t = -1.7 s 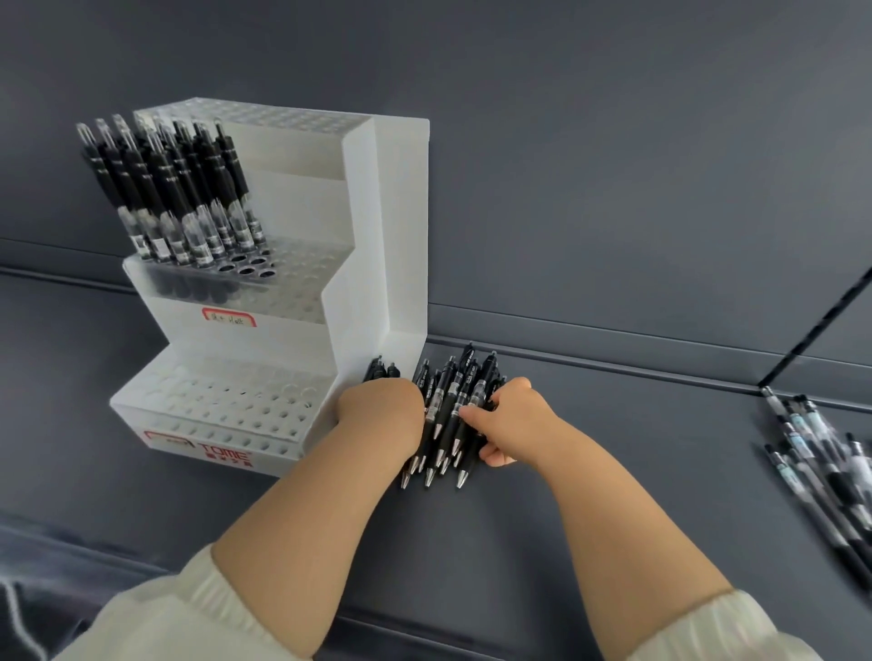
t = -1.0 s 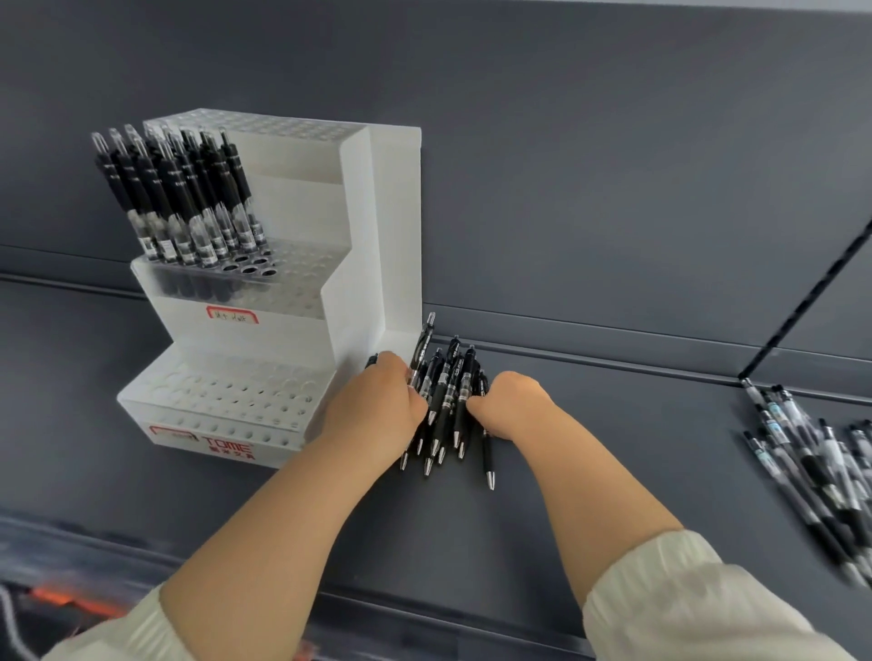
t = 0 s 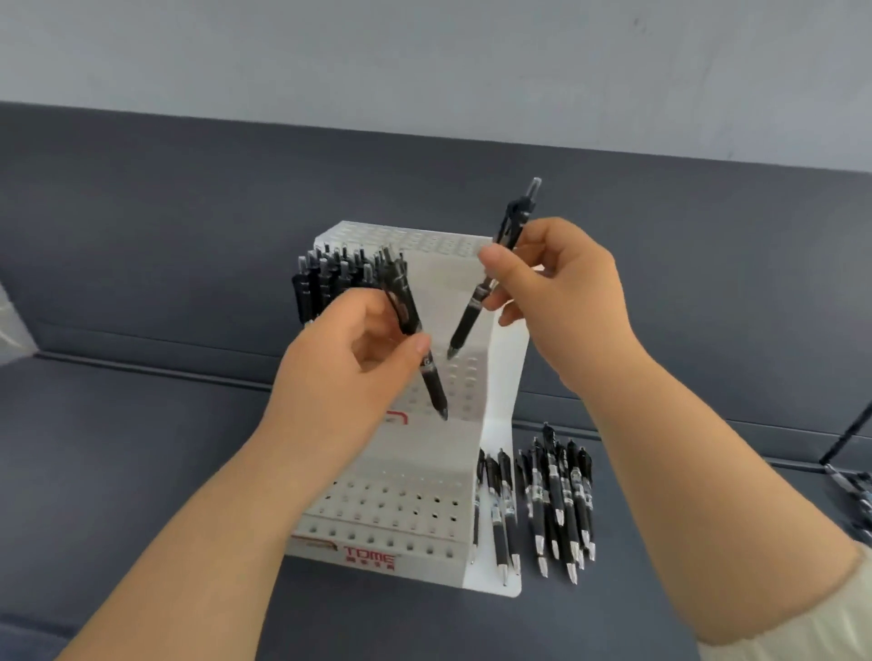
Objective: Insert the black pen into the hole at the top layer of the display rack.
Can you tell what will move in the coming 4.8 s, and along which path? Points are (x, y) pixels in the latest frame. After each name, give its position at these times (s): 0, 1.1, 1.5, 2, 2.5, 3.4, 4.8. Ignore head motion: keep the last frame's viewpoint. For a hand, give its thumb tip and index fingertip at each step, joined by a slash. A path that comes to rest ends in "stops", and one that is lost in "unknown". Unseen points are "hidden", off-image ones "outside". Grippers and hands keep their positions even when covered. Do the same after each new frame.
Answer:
black retractable pen: (493, 268) (388, 304) hidden hidden hidden hidden hidden
black retractable pen: (416, 334) (368, 292) (388, 296) (392, 308) (391, 332) (382, 320) (382, 320)
left hand: (428, 334)/(417, 325) (344, 258)/(350, 246) (378, 261)/(375, 260) (381, 270)/(380, 263) (389, 270)/(376, 251) (503, 507)/(530, 496) (554, 456)/(554, 454)
right hand: (484, 244)/(496, 247) (394, 269)/(414, 263) (408, 282)/(424, 275) (410, 280)/(425, 275) (416, 300)/(429, 294) (591, 490)/(601, 504) (605, 466)/(605, 490)

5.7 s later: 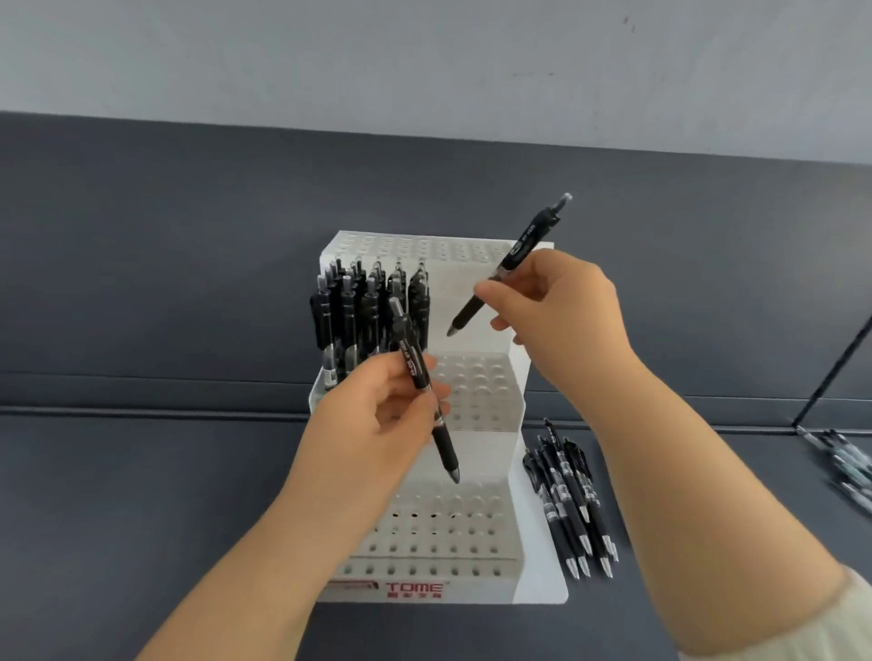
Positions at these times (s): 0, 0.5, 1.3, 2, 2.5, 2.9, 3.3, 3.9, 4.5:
black retractable pen: (508, 264) (449, 292) hidden hidden hidden hidden hidden hidden hidden
black retractable pen: (425, 391) (380, 398) (421, 265) (440, 287) (443, 312) (441, 322) (441, 322) hidden hidden
left hand: (433, 391)/(449, 359) (376, 400)/(391, 366) (425, 263)/(421, 227) (455, 256)/(453, 232) (456, 261)/(455, 243) (487, 242)/(495, 243) (598, 390)/(615, 394) (530, 511)/(524, 513) (525, 494)/(515, 480)
right hand: (481, 276)/(494, 285) (431, 302)/(448, 305) (463, 290)/(468, 298) (505, 323)/(502, 325) (513, 324)/(506, 326) (525, 334)/(518, 337) (618, 400)/(616, 413) (616, 491)/(660, 496) (627, 495)/(665, 500)

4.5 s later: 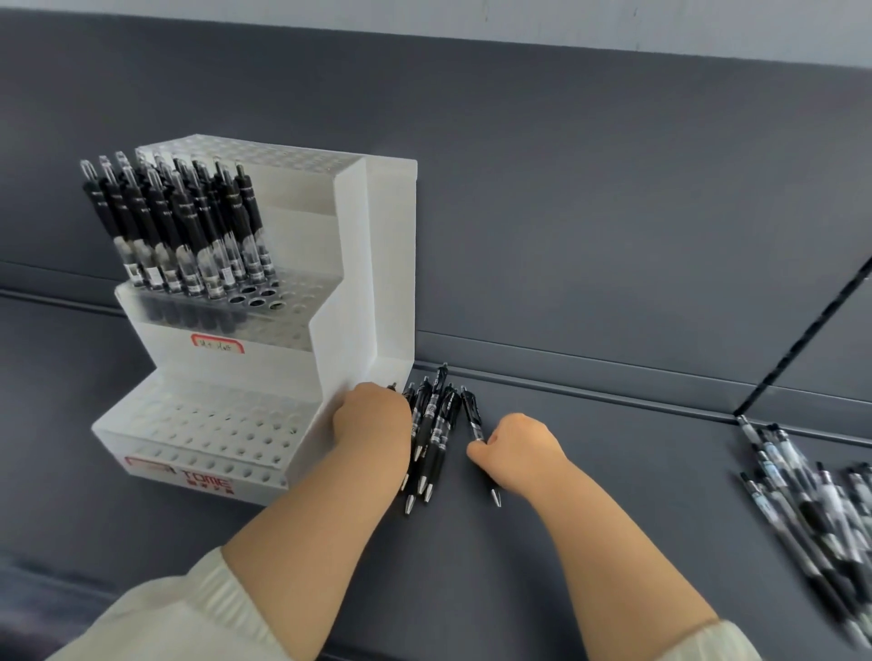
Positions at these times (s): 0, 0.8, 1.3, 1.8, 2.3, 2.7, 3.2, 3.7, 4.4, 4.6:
black retractable pen: (481, 447) (399, 271) (195, 166) (173, 218) hidden hidden hidden hidden hidden hidden
black retractable pen: hidden (293, 289) (117, 231) (99, 240) (166, 171) (212, 201) (217, 237) stops
left hand: (368, 424)/(377, 412) (266, 249)/(297, 251) (68, 202)/(70, 174) (54, 220)/(43, 192) (121, 123)/(124, 110) (167, 136)/(190, 143) (176, 152)/(200, 148) (187, 212)/(201, 213) (383, 445)/(414, 437) (408, 444)/(415, 431)
right hand: (480, 446)/(506, 454) (402, 264)/(397, 282) (231, 181)/(229, 166) (213, 211)/(219, 198) (230, 222)/(234, 211) (256, 254)/(256, 241) (245, 256)/(252, 245) (281, 269)/(269, 259) (444, 438)/(461, 460) (438, 435)/(463, 459)

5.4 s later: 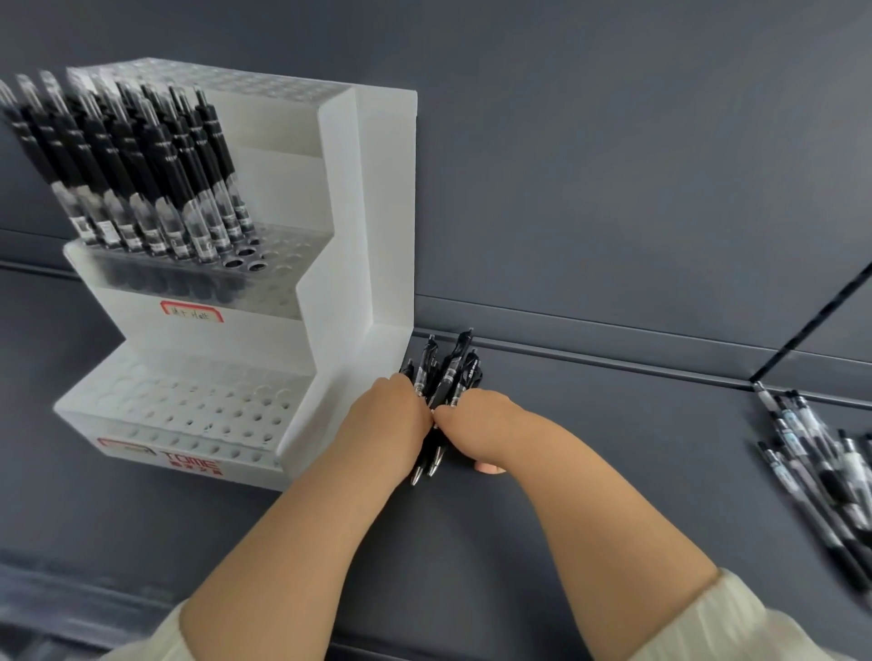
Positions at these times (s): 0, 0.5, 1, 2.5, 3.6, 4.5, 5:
black retractable pen: (459, 395) (465, 396) (472, 271) (246, 171) hidden hidden hidden
black retractable pen: (418, 386) (408, 353) (355, 287) (56, 246) (194, 119) hidden hidden
left hand: (410, 390)/(398, 392) (403, 385)/(401, 364) (355, 323)/(357, 295) (73, 253)/(68, 244) (198, 58)/(201, 21) (251, 114)/(268, 125) (399, 366)/(400, 367)
right hand: (458, 412)/(460, 435) (465, 413)/(469, 423) (445, 314)/(444, 269) (236, 125)/(262, 160) (299, 134)/(310, 158) (352, 206)/(363, 231) (463, 380)/(481, 401)

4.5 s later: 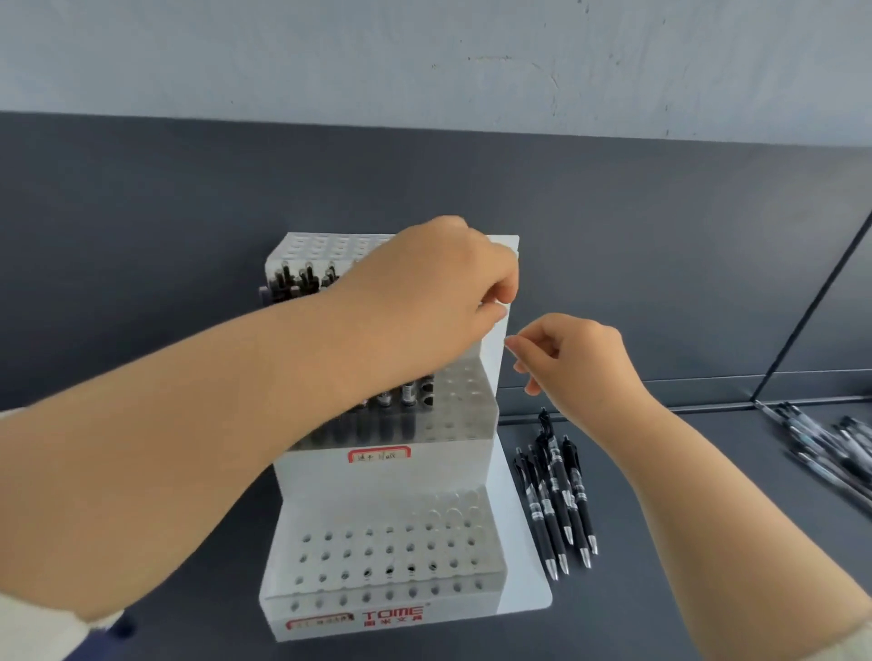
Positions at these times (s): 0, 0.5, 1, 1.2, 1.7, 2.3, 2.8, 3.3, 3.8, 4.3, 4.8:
black retractable pen: hidden hidden (559, 463) (571, 463) (609, 423) (510, 288) (438, 305) (428, 339) hidden hidden hidden
black retractable pen: hidden hidden hidden hidden (554, 420) (436, 364) (350, 394) (358, 398) (425, 298) (433, 317) (433, 346)
left hand: (510, 291)/(511, 294) (563, 459)/(566, 460) (531, 497)/(523, 496) (531, 491)/(514, 503) (584, 431)/(580, 405) (468, 368)/(461, 331) (349, 385)/(356, 360) (354, 361)/(356, 343) (441, 256)/(436, 204) (455, 275)/(444, 232) (448, 293)/(447, 268)
right hand: (511, 333)/(517, 351) (575, 457)/(600, 472) (565, 461)/(593, 474) (575, 461)/(606, 473) (605, 401)/(598, 388) (511, 255)/(499, 254) (439, 265)/(433, 251) (440, 287)/(432, 264) (465, 306)/(459, 291) (491, 318)/(482, 300) (503, 322)/(494, 305)

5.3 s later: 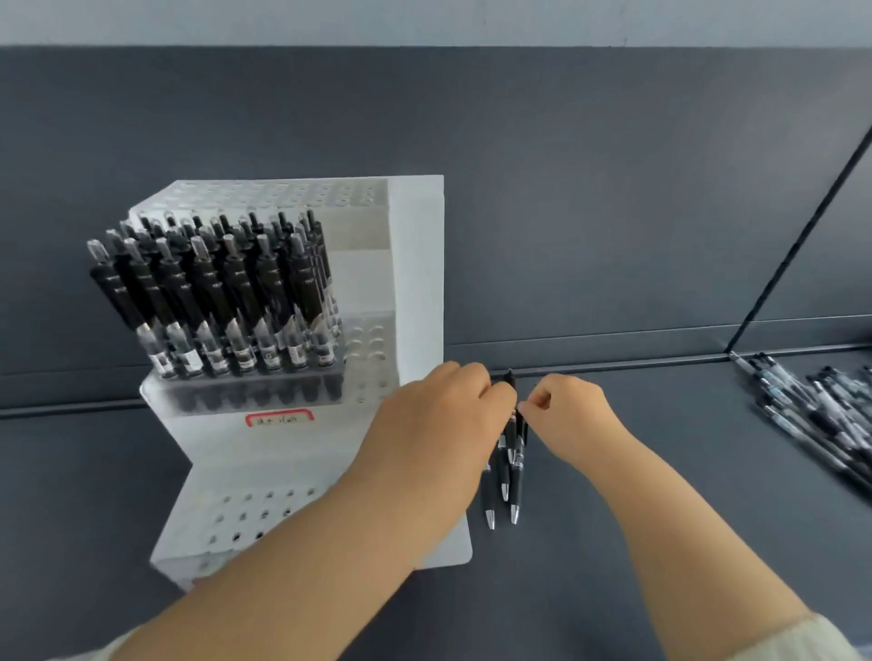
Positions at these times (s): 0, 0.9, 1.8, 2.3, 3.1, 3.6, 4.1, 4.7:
black retractable pen: hidden (550, 440) (442, 188) (340, 222) hidden hidden hidden hidden
black retractable pen: hidden (499, 439) (342, 333) (108, 335) (183, 141) (307, 227) (319, 273) (319, 273)
left hand: (452, 464)/(480, 431) (509, 422)/(487, 436) (355, 302)/(379, 275) (136, 307)/(217, 281) (252, 96)/(262, 53) (347, 186)/(348, 153) (348, 185)/(355, 173) (353, 172)/(376, 159)
right hand: (526, 401)/(546, 424) (544, 425)/(572, 436) (424, 142)/(463, 160) (309, 190)/(349, 197) (334, 206)/(345, 211) (386, 217)/(394, 227) (403, 227)/(411, 240) (417, 261)/(412, 268)

